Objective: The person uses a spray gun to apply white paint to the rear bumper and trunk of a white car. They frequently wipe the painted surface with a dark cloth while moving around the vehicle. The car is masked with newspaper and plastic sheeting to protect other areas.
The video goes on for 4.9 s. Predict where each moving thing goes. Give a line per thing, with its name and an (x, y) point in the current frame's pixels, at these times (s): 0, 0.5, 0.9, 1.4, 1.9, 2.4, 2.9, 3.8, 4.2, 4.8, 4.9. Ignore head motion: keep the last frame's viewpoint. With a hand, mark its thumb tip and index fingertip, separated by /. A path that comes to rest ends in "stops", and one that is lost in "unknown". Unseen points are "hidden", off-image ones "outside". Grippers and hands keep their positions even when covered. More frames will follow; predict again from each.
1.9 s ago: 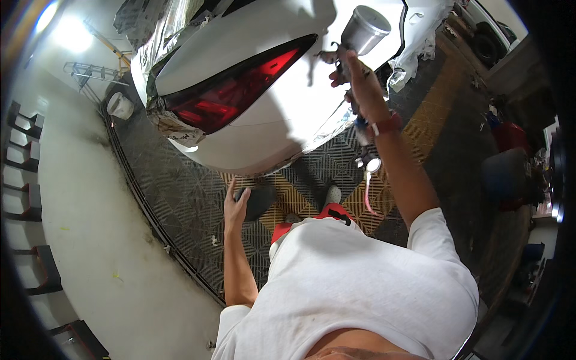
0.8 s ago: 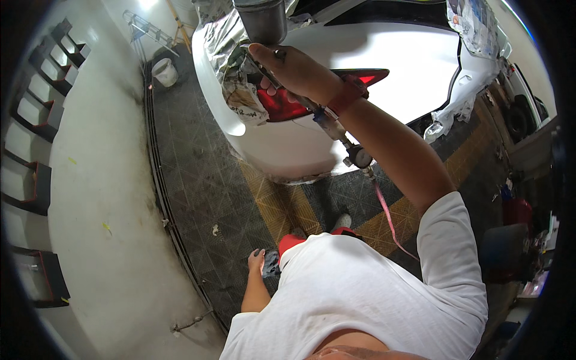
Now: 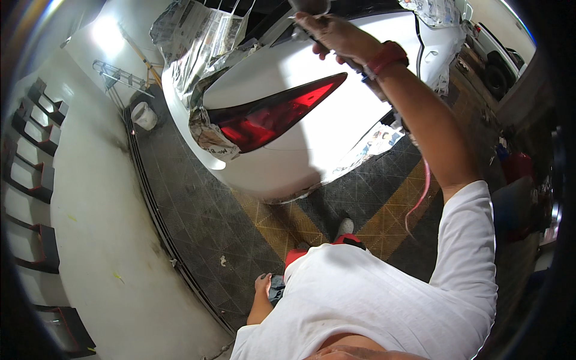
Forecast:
silver paint spray gun: (309, 20) (256, 26) (341, 11) (399, 3) (418, 5) (430, 8) (442, 18) (437, 55) (456, 55) (457, 68) (457, 69)
dark cloth: (276, 288) (278, 284) (277, 285) (294, 266) (311, 239) (330, 204) (349, 32) (418, 75) (417, 55) (412, 27) (410, 33)
left hand: (270, 273)/(265, 273) (274, 270)/(268, 272) (278, 277)/(277, 279) (287, 252)/(282, 254) (322, 257)/(317, 257) (334, 200)/(330, 198) (367, 42)/(339, 32) (425, 77)/(414, 66) (439, 13)/(432, 1) (411, 27)/(419, 23) (406, 35)/(416, 32)
right hand: (294, 19)/(306, 35) (247, 31)/(262, 64) (333, 14)/(330, 25) (391, 5)/(392, 26) (412, 5)/(408, 19) (425, 5)/(421, 17) (444, 15)/(432, 20) (440, 68)/(434, 64) (457, 65)/(451, 62) (459, 77)/(450, 73) (460, 77)/(451, 73)

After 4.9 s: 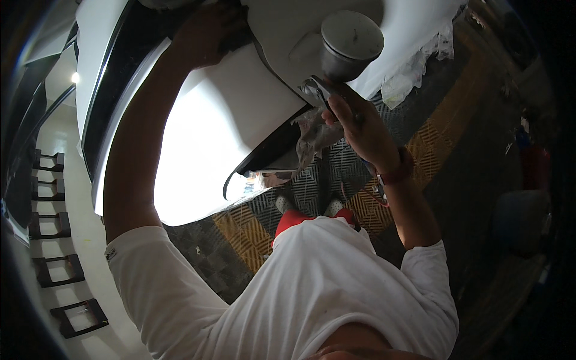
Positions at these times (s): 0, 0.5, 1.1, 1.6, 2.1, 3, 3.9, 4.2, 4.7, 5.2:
silver paint spray gun: (339, 69) (344, 88) (360, 120) (356, 126) (356, 49) (395, 23) outside outside outside outside
dark cloth: (234, 29) (236, 60) (272, 108) (269, 109) (240, 89) (271, 246) hidden hidden hidden hidden
left hand: (227, 38)/(249, 18) (239, 76)/(255, 59) (304, 119)/(311, 106) (297, 123)/(306, 107) (250, 102)/(252, 84) (274, 233)/(274, 236) unknown
right hand: (332, 99)/(324, 83) (337, 116)/(327, 97) (353, 147)/(346, 132) (346, 152)/(342, 142) (336, 79)/(334, 60) (390, 26)/(382, 39) outside outside outside outside

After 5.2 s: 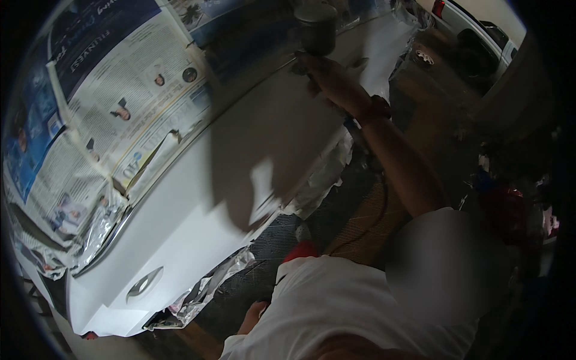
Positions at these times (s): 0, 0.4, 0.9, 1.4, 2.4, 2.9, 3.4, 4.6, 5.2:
silver paint spray gun: (313, 43) (356, 33) (384, 23) (400, 16) (415, 52) (424, 51) (413, 33) outside (421, 10)
dark cloth: hidden hidden hidden hidden (347, 177) (371, 151) (406, 112) (424, 87) (426, 91)
right hand: (304, 58)/(301, 67) (350, 39)/(345, 48) (382, 28)/(373, 35) (397, 20)/(393, 26) (411, 57)/(411, 56) (424, 54)/(415, 50) (417, 37)/(409, 37) outside (422, 12)/(417, 15)

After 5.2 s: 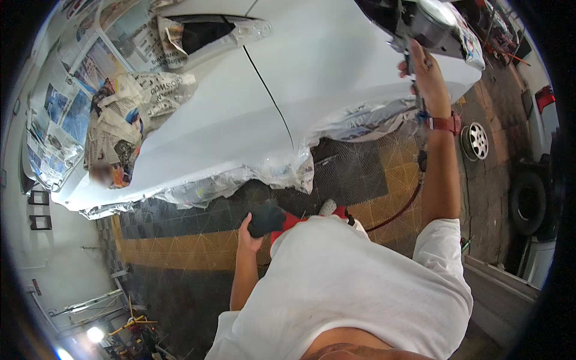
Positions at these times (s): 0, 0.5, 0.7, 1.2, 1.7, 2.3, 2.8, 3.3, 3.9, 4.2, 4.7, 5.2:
silver paint spray gun: (419, 36) (294, 126) (326, 144) (401, 122) (429, 105) (468, 114) (467, 109) (408, 127) (419, 190) (413, 195) (413, 202) (444, 200)
dark cloth: (265, 219) (258, 230) (245, 242) (250, 263) (293, 251) (304, 249) (316, 261) (304, 217) (317, 138) (303, 150) (303, 160) (309, 134)
left hand: (249, 213)/(256, 210) (242, 226)/(250, 223) (234, 235)/(241, 235) (244, 252)/(249, 253) (284, 244)/(287, 246) (301, 243)/(299, 247) (313, 253)/(307, 255) (293, 216)/(296, 213) (321, 133)/(311, 135) (308, 148)/(302, 149) (302, 154)/(299, 156) (316, 132)/(304, 130)
right hand: (409, 40)/(400, 47) (296, 154)/(298, 146) (324, 167)/(328, 162) (381, 135)/(378, 132) (418, 115)/(411, 113) (467, 113)/(455, 112) (462, 110)/(452, 112) (405, 141)/(398, 129) (410, 201)/(412, 196) (405, 206)/(405, 199) (403, 210)/(405, 201) (435, 210)/(434, 202)

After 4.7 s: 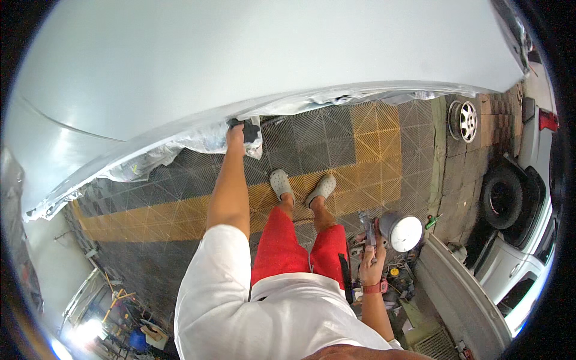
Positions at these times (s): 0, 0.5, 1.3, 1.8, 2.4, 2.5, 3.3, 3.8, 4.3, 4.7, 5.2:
silver paint spray gun: (387, 232) (425, 228) (470, 241) (488, 220) (489, 149) (482, 148) (475, 154) (492, 154) (509, 150) (524, 115) (521, 113)
dark cloth: (246, 130) (245, 112) (414, 81) (451, 93) (446, 98) (443, 97) (419, 98) (445, 99) (387, 183) (369, 232) (452, 121)
left hand: (243, 123)/(241, 124) (254, 112)/(237, 105) (426, 89)/(410, 67) (454, 100)/(452, 83) (446, 105)/(448, 89) (443, 105)/(444, 89) (424, 97)/(413, 91) (448, 97)/(438, 91) (388, 195)/(378, 192) (367, 228)/(359, 229) (459, 118)/(438, 111)
right hand: (370, 243)/(377, 224) (411, 241)/(413, 225) (465, 245)/(465, 232) (487, 222)/(482, 211) (492, 164)/(484, 154) (484, 163)/(478, 154) (477, 161)/(470, 154) (492, 165)/(487, 154) (510, 167)/(503, 154) (526, 132)/(516, 117) (523, 126)/(512, 115)

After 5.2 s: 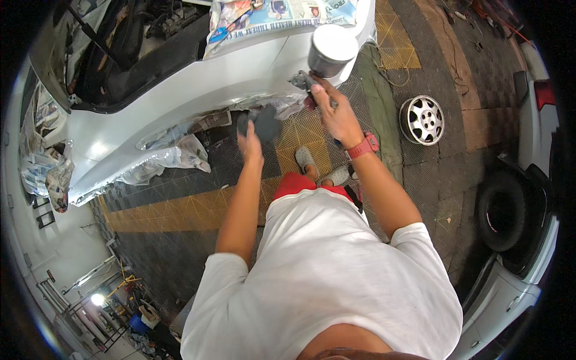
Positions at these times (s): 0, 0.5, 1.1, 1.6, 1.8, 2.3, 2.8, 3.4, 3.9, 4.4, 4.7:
silver paint spray gun: (322, 68) (373, 80) (374, 83) (369, 86) (369, 85) (378, 90) (371, 92) (323, 95) (313, 84) (349, 56) (382, 42)
dark cloth: (261, 124) (299, 66) (278, 92) (263, 103) (266, 100) (290, 76) (293, 66) (270, 95) (275, 96) (280, 84) (272, 72)
left hand: (250, 121)/(243, 122) (281, 55)/(289, 60) (256, 84)/(263, 82) (240, 96)/(248, 94) (243, 95)/(250, 91) (264, 75)/(274, 71) (268, 67)/(278, 58) (245, 91)/(254, 84) (251, 90)/(262, 83) (253, 80)/(267, 69) (244, 65)/(260, 57)
right hand: (313, 86)/(311, 81) (363, 100)/(355, 92) (365, 106)/(356, 95) (361, 107)/(352, 98) (360, 107)/(352, 97) (370, 114)/(361, 103) (360, 117)/(354, 106) (318, 124)/(313, 110) (308, 109)/(303, 98) (354, 83)/(341, 76) (397, 67)/(377, 65)

